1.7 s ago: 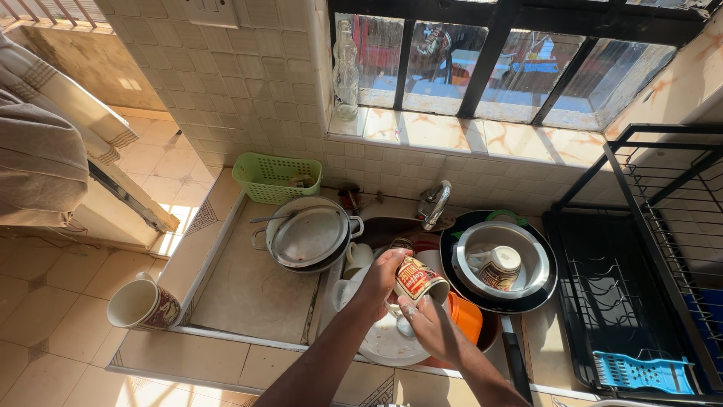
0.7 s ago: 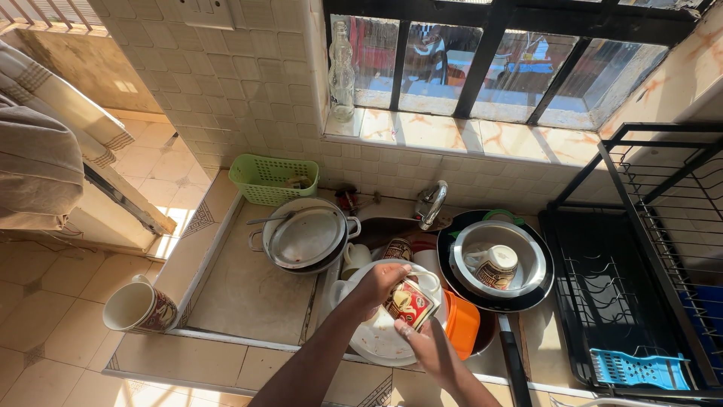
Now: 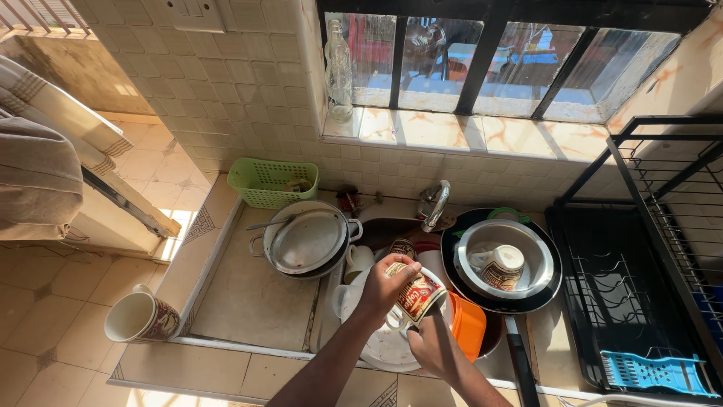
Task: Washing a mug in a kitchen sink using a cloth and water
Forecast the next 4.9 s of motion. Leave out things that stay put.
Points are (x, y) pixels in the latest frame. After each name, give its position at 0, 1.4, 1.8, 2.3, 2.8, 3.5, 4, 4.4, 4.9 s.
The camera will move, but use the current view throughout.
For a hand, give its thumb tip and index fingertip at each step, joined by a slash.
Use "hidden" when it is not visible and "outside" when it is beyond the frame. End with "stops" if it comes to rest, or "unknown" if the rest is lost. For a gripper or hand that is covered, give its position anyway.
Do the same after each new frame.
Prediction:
red and cream coffee-print mug: (418, 294) (418, 297) (419, 292) (417, 286) (415, 286) (419, 293) (414, 326) (417, 313) (417, 289)
pink dishcloth: hidden hidden hidden hidden hidden hidden hidden (463, 301) (418, 312)
left hand: (419, 266)/(413, 268) (410, 263)/(413, 274) (420, 264)/(415, 266) (416, 256)/(410, 264) (393, 266)/(405, 258) (405, 272)/(426, 277) (407, 300)/(438, 306) (404, 284)/(438, 294) (400, 270)/(425, 270)
right hand: (414, 334)/(417, 341) (412, 312)/(409, 302) (416, 335)/(415, 327) (409, 325)/(401, 318) (416, 298)/(403, 277) (413, 316)/(399, 306) (426, 347)/(408, 336) (456, 306)/(451, 294) (423, 309)/(426, 300)

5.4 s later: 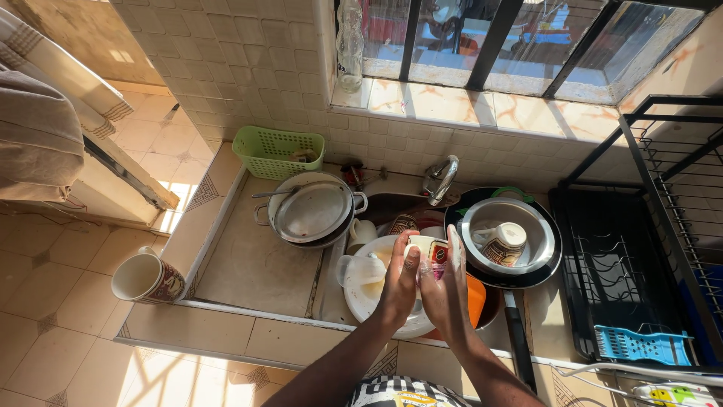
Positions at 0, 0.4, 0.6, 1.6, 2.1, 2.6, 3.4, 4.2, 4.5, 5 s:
red and cream coffee-print mug: (425, 256) (417, 260) (418, 262) (412, 245) (415, 252) (410, 245) (414, 252) (419, 241) (421, 254) (414, 245)
pink dishcloth: (437, 267) (428, 242) (427, 243) (426, 239) (426, 237) (417, 238) (418, 232) (421, 255) (433, 227) (411, 262)
left hand: (414, 247)/(419, 234) (433, 256)/(416, 231) (428, 256)/(413, 228) (402, 234)/(397, 222) (410, 235)/(407, 225) (406, 231)/(402, 219) (402, 227)/(406, 218) (394, 225)/(408, 216) (399, 226)/(411, 220) (393, 231)/(396, 222)
right hand: (426, 259)/(450, 228) (423, 227)/(422, 218) (426, 231)/(426, 221) (416, 250)/(430, 226) (438, 222)/(428, 211) (432, 218)/(431, 201) (419, 210)/(421, 200) (415, 234)/(444, 210) (438, 207)/(432, 206) (412, 241)/(444, 215)

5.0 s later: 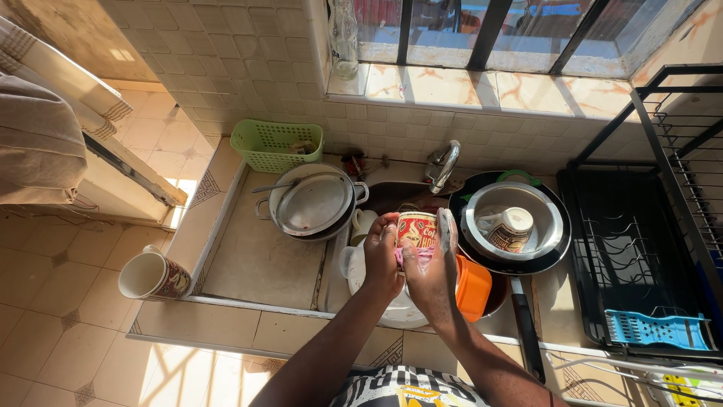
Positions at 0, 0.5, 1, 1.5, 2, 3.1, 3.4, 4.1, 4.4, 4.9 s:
pink dishcloth: (411, 256) (442, 214) (414, 251) (438, 217) (410, 257) (408, 253) (416, 235) (402, 259) (424, 232) (401, 266)
left hand: (393, 222)/(397, 214) (399, 220)/(404, 210) (400, 219)/(420, 211) (407, 216)/(427, 224) (406, 217)/(417, 216) (406, 212)/(413, 209) (408, 211)/(417, 209) (402, 216)/(410, 217) (411, 219)/(421, 218) (393, 213)/(420, 221)
right hand: (411, 234)/(444, 205) (443, 207)/(423, 205) (418, 233)/(445, 203) (449, 204)/(433, 194) (425, 233)/(446, 207) (423, 226)/(440, 202) (436, 208)/(445, 187) (414, 238)/(437, 206) (439, 206)/(437, 187) (417, 237)/(432, 213)

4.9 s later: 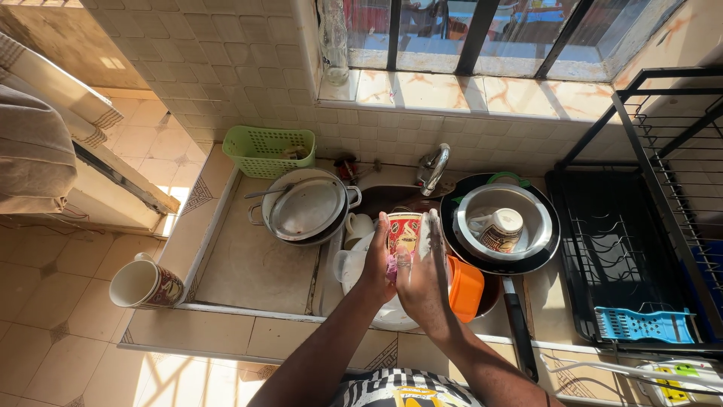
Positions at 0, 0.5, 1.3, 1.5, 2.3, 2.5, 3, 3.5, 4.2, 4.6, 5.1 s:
red and cream coffee-print mug: (404, 237) (405, 250) (396, 242) (393, 242) (391, 242) (392, 244) (390, 248) (399, 245) (404, 250) (416, 252) (421, 264)
pink dishcloth: (393, 266) (407, 238) (394, 267) (398, 261) (396, 266) (395, 259) (397, 278) (398, 272) (417, 271) (443, 262) (451, 256)
left hand: (385, 214)/(413, 222) (404, 223)/(413, 221) (393, 222)/(409, 225) (394, 225)/(408, 227) (389, 219)/(399, 227) (387, 224)/(397, 226) (393, 226)/(401, 236) (399, 223)/(410, 226) (403, 233)/(417, 230) (421, 246)/(412, 231) (429, 261)/(421, 236)
right hand: (409, 237)/(423, 214) (416, 213)/(415, 196) (393, 253)/(397, 223) (405, 248)/(399, 227) (397, 252)/(394, 230) (397, 246)/(394, 233) (396, 261)/(392, 239) (399, 252)/(400, 234) (427, 241)/(415, 238) (439, 223)/(428, 223) (448, 220)/(448, 251)

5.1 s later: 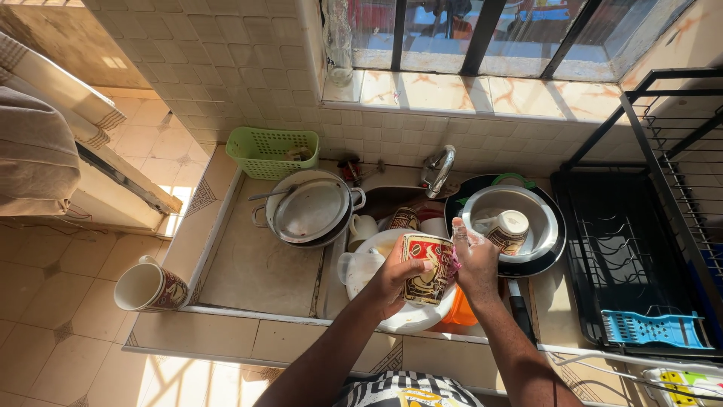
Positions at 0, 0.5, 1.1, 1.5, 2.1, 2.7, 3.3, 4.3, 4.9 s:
red and cream coffee-print mug: (426, 268) (424, 269) (423, 269) (433, 275) (436, 278) (428, 266) (411, 260) stops
pink dishcloth: (455, 260) (445, 267) (447, 274) (459, 290) (455, 280) (451, 271) (442, 248) stops
left hand: (434, 266)/(425, 240) (438, 266)/(423, 228) (441, 270)/(423, 237) (439, 300)/(447, 245) (439, 298)/(445, 240) (451, 275)/(427, 238) (434, 248)/(401, 240) (425, 249)/(399, 245) (424, 247)/(397, 239)
right hand: (452, 224)/(453, 255) (449, 234)/(436, 255) (453, 240)/(445, 255) (441, 249)/(437, 260) (438, 248)/(431, 254) (464, 240)/(454, 249) (449, 241)/(448, 251) (437, 240)/(432, 254) (445, 240)/(425, 264)

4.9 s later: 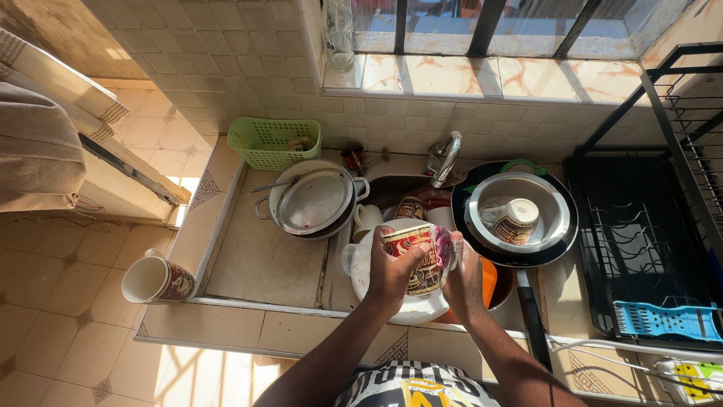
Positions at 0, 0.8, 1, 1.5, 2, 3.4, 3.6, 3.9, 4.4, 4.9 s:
red and cream coffee-print mug: (415, 258) (408, 245) (406, 245) (404, 240) (397, 239) (404, 241) (401, 235) (402, 242) (391, 241) (398, 250)
pink dishcloth: (443, 243) (430, 250) (430, 253) (420, 260) (419, 260) (418, 271) (415, 263) (411, 273) (411, 269) (421, 271)
left hand: (429, 242)/(401, 234) (393, 225)/(390, 225) (391, 224)/(392, 224) (408, 230)/(390, 225) (407, 230)/(382, 225) (415, 231)/(395, 227) (413, 224)/(387, 221) (411, 231)/(399, 227) (407, 231)/(377, 228) (412, 245)/(383, 239)
right hand: (450, 235)/(430, 259) (431, 238)/(424, 235) (431, 247)/(427, 234) (413, 259)/(416, 238) (406, 258)/(413, 236) (416, 273)/(424, 245) (408, 264)/(418, 237) (416, 273)/(423, 242) (409, 269)/(415, 248) (422, 255)/(417, 263)

